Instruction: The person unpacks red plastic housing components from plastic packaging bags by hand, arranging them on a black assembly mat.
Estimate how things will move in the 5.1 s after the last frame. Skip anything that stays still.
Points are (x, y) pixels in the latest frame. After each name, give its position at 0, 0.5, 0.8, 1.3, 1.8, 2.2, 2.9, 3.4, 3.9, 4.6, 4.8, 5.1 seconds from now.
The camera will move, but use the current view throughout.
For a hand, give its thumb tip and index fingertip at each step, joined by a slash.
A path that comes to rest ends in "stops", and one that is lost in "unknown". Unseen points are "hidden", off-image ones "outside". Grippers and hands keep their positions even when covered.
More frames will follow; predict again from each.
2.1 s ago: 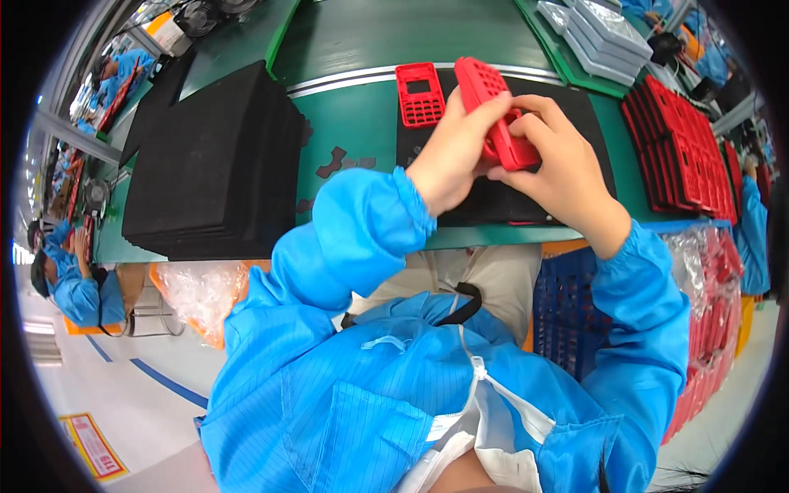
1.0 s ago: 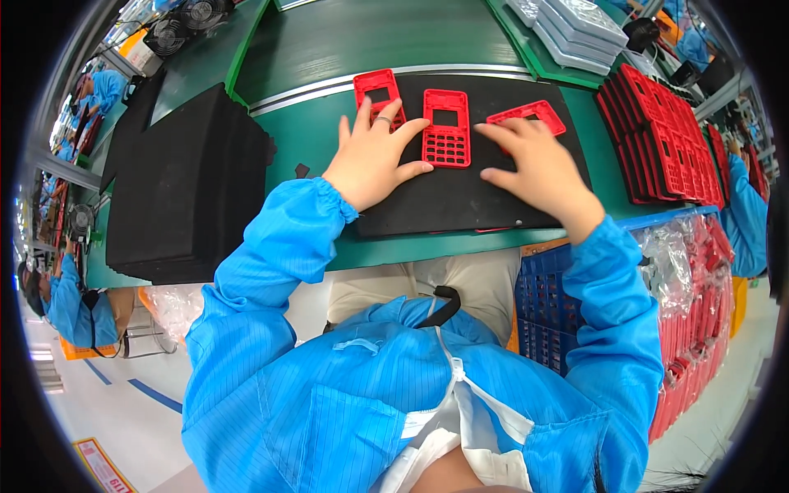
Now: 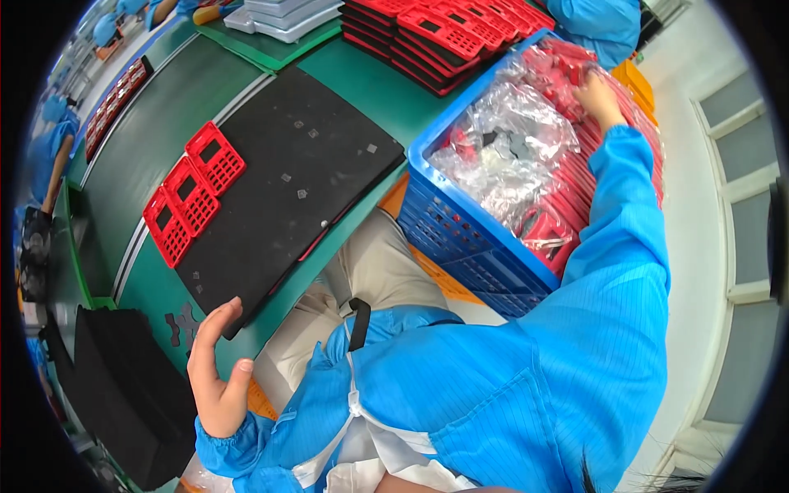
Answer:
red plastic housing: hidden hidden hidden (311, 206) (323, 238) (223, 229) (243, 213) (230, 182) (264, 137) (275, 93) (250, 105) (277, 119)
red plastic housing: hidden (557, 75) (365, 258) (334, 271) (342, 279) (270, 229) (286, 218) (255, 109) (308, 90) (315, 92) (319, 86) (311, 90)
clear plastic bag: hidden (556, 64) (357, 203) (495, 116) hidden hidden hidden hidden hidden hidden hidden hidden
left hand: (251, 359)/(229, 309) (294, 319)/(278, 253) (356, 279)/(358, 233) (349, 297)/(321, 245) (343, 296)/(312, 250) (267, 247)/(275, 213) (276, 232)/(274, 211) (227, 187)/(228, 175) (238, 171)/(220, 132) (259, 114)/(257, 105) (255, 77)/(243, 72) (256, 109)/(243, 91)
right hand: (573, 87)/(583, 72) (545, 30)/(543, 25) (354, 108)/(365, 114) (505, 76)/(506, 63) (404, 144)/(412, 142) (380, 233)/(371, 217) (390, 213)/(335, 168) (283, 112)/(284, 101) (314, 107)/(319, 67) (317, 118)/(319, 96) (320, 114)/(325, 91) (319, 123)/(305, 92)

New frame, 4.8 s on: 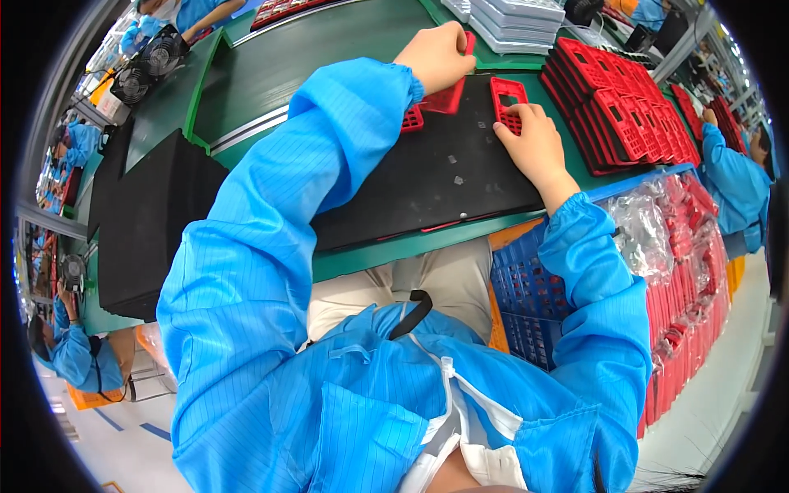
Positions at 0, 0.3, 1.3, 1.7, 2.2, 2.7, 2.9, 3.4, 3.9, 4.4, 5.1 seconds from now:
red plastic housing: (449, 81) (463, 108) (430, 98) stops
red plastic housing: (509, 105) (503, 104) (470, 97) stops
red plastic housing: hidden hidden hidden hidden hidden (597, 185) (447, 189) (409, 171) (407, 175) (408, 175) (416, 188)
clear plastic bag: hidden hidden hidden hidden hidden (600, 181) (456, 173) (432, 146) (430, 152) (429, 155) (442, 166)
clear plastic bag: hidden hidden hidden hidden hidden (561, 135) (568, 167) hidden hidden hidden hidden
gray spacer piece: hidden hidden hidden hidden hidden hidden hidden (453, 199) (453, 199) (473, 190) hidden
left hand: (469, 63)/(459, 52) (454, 88)/(450, 67) (316, 130)/(310, 110) (303, 130)/(302, 116) (279, 130)/(279, 117) (351, 135)/(358, 109) (445, 177)/(442, 139) (401, 146)/(413, 131) (400, 146)/(410, 134) (402, 146)/(413, 134) (409, 173)/(426, 144)
right hand: (499, 127)/(511, 112) (495, 134)/(498, 102) (570, 152)/(571, 132) (706, 269)/(716, 263) (710, 261)/(714, 259) (615, 170)/(619, 145) (472, 157)/(473, 145) (542, 171)/(550, 158) (471, 186)/(487, 159) (464, 200)/(481, 188) (491, 170)/(503, 171)

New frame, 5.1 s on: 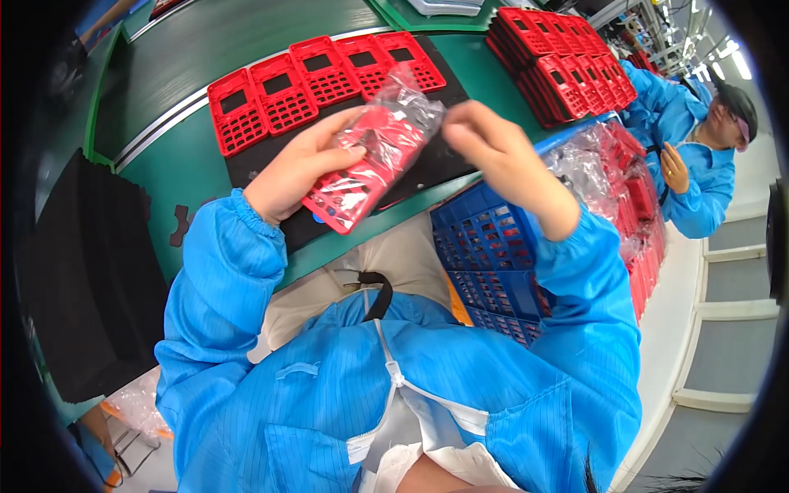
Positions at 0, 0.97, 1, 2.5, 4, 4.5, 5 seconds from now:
red plastic housing: (367, 163) (354, 167) (353, 166) (364, 175) (394, 186) (278, 215) (266, 213)
red plastic housing: hidden hidden hidden hidden hidden (361, 164) (343, 161)
clear plastic bag: (385, 136) (548, 189) (548, 189) hidden hidden hidden hidden
gray spacer piece: hidden (386, 106) (386, 106) (549, 174) hidden hidden hidden
left hand: (364, 147)/(370, 113) (357, 138)/(365, 109) (357, 138)/(365, 108) (372, 151)/(378, 126) (365, 158)/(361, 121) (257, 202)/(227, 152) (295, 263)/(281, 221)
right hand: (450, 135)/(456, 134) (513, 112)/(511, 107) (533, 123)/(533, 118) (549, 162)/(553, 177) (409, 207)/(392, 198) (379, 183)/(371, 181) (353, 152)/(327, 135)

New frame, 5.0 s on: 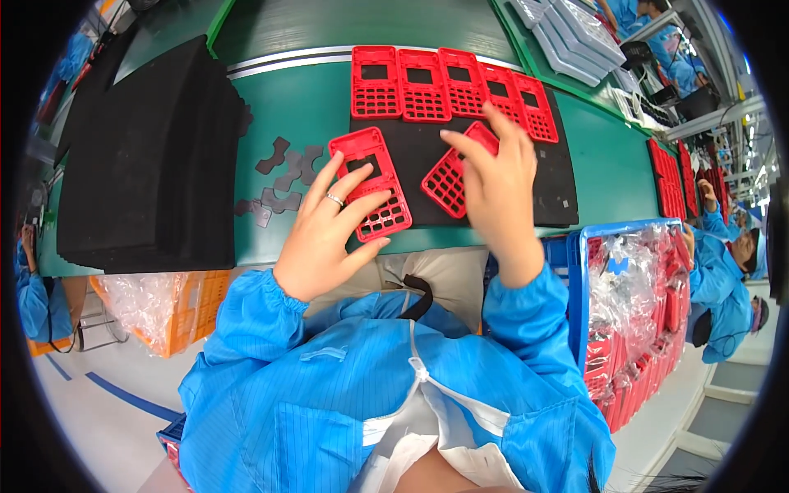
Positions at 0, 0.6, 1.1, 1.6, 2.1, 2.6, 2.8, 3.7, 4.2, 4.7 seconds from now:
red plastic housing: (459, 170) (431, 166) stops
red plastic housing: hidden hidden hidden (690, 300) (514, 308) (516, 287) (517, 305) (534, 241) (537, 229) (567, 228)
clear plastic bag: hidden hidden hidden (694, 296) (593, 271) (624, 275) (639, 260) stops
gray spacer piece: hidden hidden hidden hidden hidden (475, 330) (483, 328) (535, 311) (555, 289) (586, 274)
left hand: (376, 240)/(383, 197) (369, 227)/(392, 196) (462, 306)/(482, 296) (490, 294)/(504, 286) (510, 315)/(522, 293) (512, 290)/(516, 261) (515, 310)/(521, 279) (527, 260)/(533, 216) (527, 242)/(535, 204) (562, 224)/(568, 213)
right hand: (471, 166)/(457, 142) (509, 253)/(512, 224) (676, 306)/(683, 297) (692, 292)/(699, 289) (638, 259)/(632, 264) (648, 270)/(648, 263) (567, 274)/(566, 276) (549, 313)/(544, 297) (540, 306)/(533, 306) (588, 288)/(579, 299)

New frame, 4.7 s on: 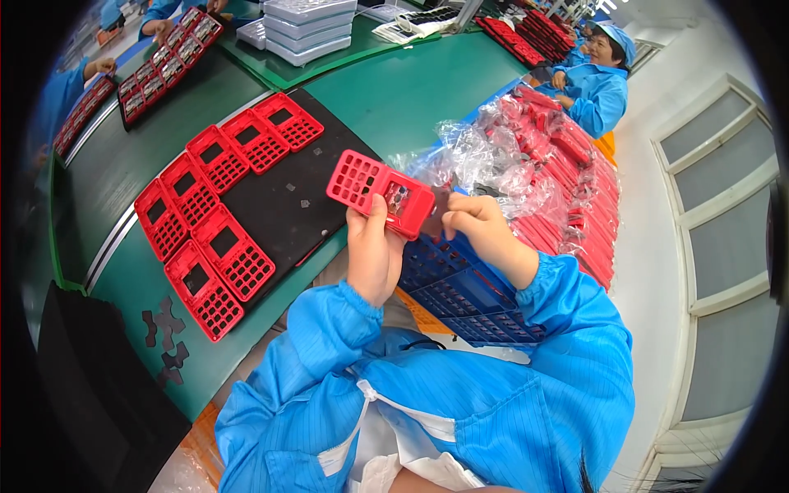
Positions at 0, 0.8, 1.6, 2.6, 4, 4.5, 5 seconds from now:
red plastic housing: (381, 194) (401, 218) (384, 249) (379, 251) (289, 222) (259, 213) (262, 215)
red plastic housing: hidden hidden hidden hidden (126, 264) (176, 255) (326, 179)
left hand: (370, 196)/(374, 180) (397, 218)/(393, 201) (375, 249)/(381, 229) (366, 252)/(374, 232) (101, 261)/(110, 251) (149, 259)/(162, 230) (145, 266)/(136, 245)
right hand: (448, 221)/(451, 236) (455, 210)/(450, 205) (429, 210)/(420, 200) (424, 219)/(421, 209) (327, 232)/(289, 215) (300, 256)/(265, 211) (346, 166)/(339, 160)

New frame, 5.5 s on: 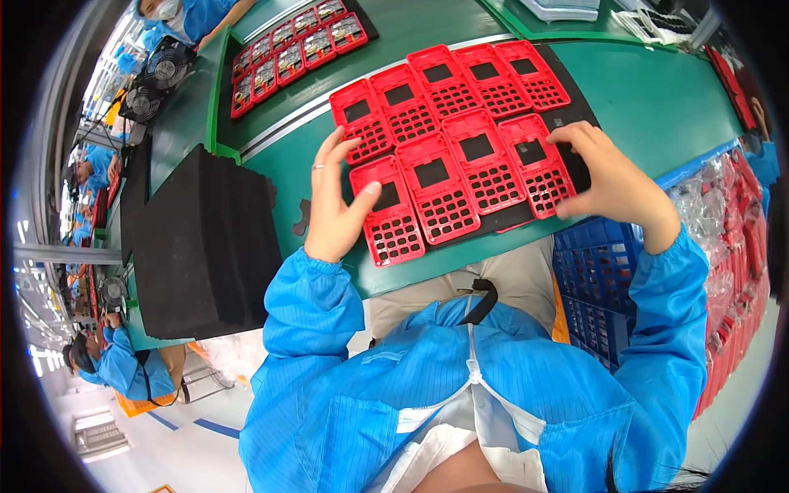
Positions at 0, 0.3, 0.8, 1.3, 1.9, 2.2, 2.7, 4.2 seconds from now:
pair of red plastic housings: hidden hidden hidden hidden hidden (730, 172) (736, 171) (498, 153)
left hand: (376, 186)/(359, 141) (397, 190)/(383, 142) (334, 171)/(330, 145) (326, 170)/(324, 152) (332, 172)/(334, 153) (321, 166)/(319, 147) (320, 165)/(319, 148) (503, 137)/(492, 106)
right hand: (567, 197)/(559, 144) (570, 210)/(554, 137) (756, 237)/(763, 227) (715, 180)/(725, 165) unknown

